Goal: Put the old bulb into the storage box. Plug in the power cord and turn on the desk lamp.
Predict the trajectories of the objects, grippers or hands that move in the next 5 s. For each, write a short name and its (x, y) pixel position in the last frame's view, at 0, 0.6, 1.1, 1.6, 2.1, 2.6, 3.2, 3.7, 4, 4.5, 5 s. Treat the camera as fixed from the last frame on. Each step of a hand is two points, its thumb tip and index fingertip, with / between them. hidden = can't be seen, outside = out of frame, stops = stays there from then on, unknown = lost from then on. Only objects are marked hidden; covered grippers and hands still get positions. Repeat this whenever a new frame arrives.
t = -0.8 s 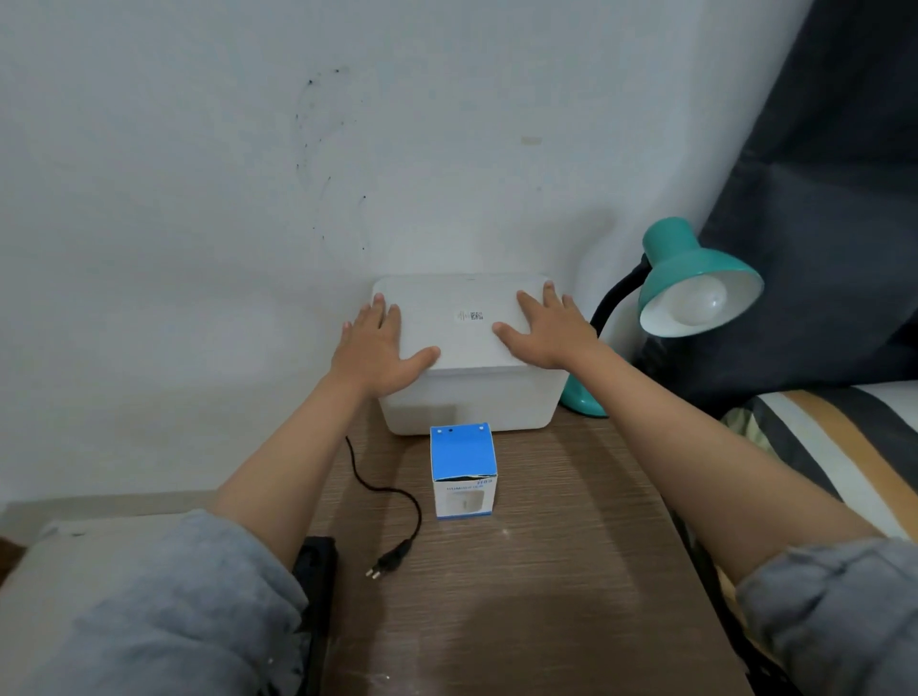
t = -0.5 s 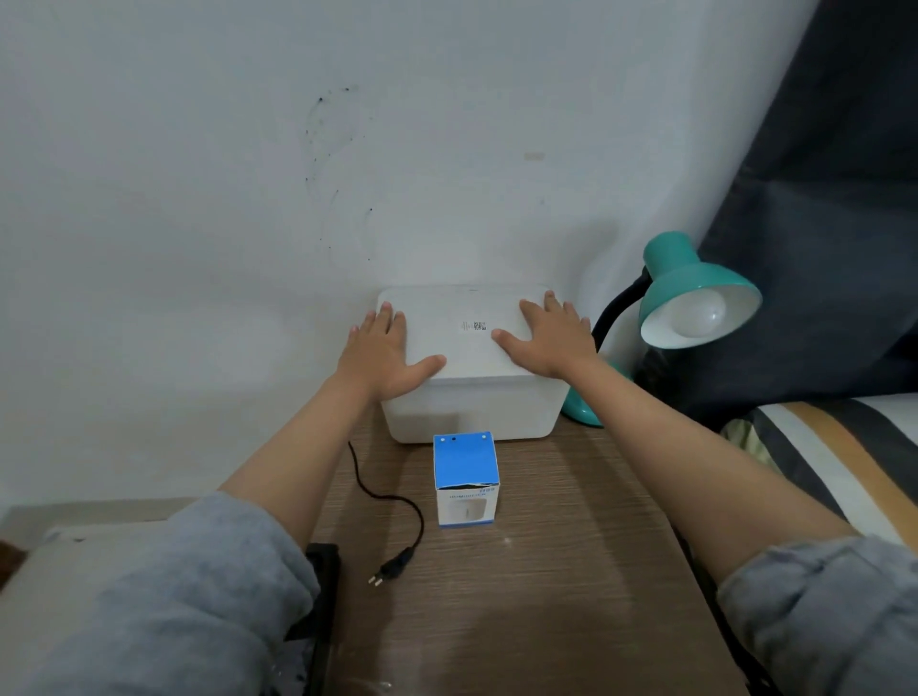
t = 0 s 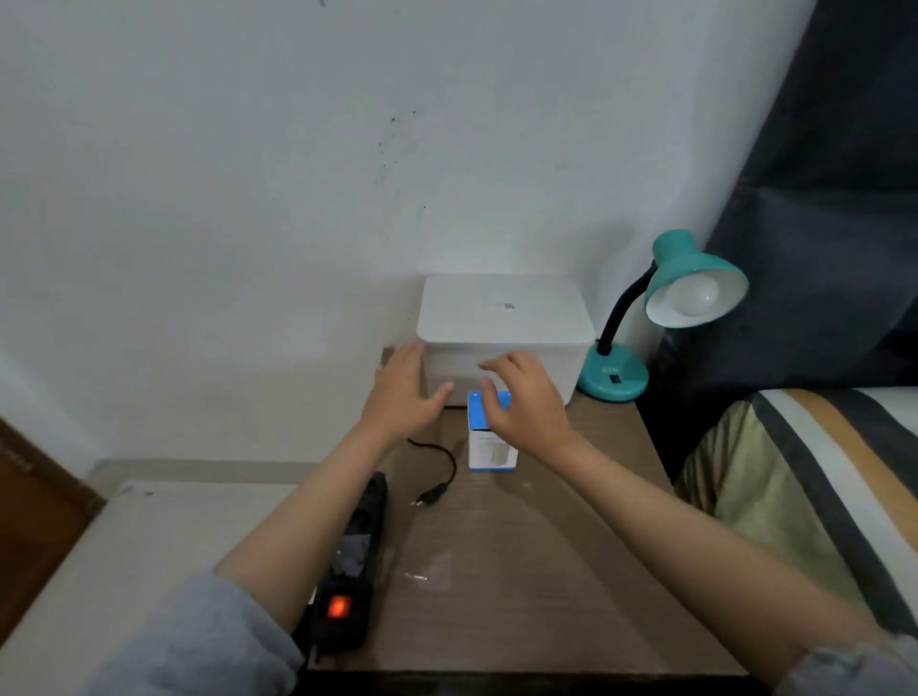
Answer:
black power cord plug: (432, 495) (428, 497) (410, 493) (368, 474) (360, 485) stops
left hand: (450, 380)/(422, 341) (379, 556)/(345, 513) (378, 555)/(341, 508) (378, 554)/(338, 507) (378, 557)/(339, 507) (376, 556)/(339, 507) (546, 551)/(532, 507) (603, 486)/(581, 441) stops
right hand: (486, 379)/(482, 368) (430, 488)/(435, 476) (411, 481)/(409, 473) (364, 471)/(368, 467) (354, 487)/(361, 478) (365, 495)/(367, 484) (579, 489)/(582, 475) (610, 410)/(620, 387) (610, 398)/(618, 377) stops

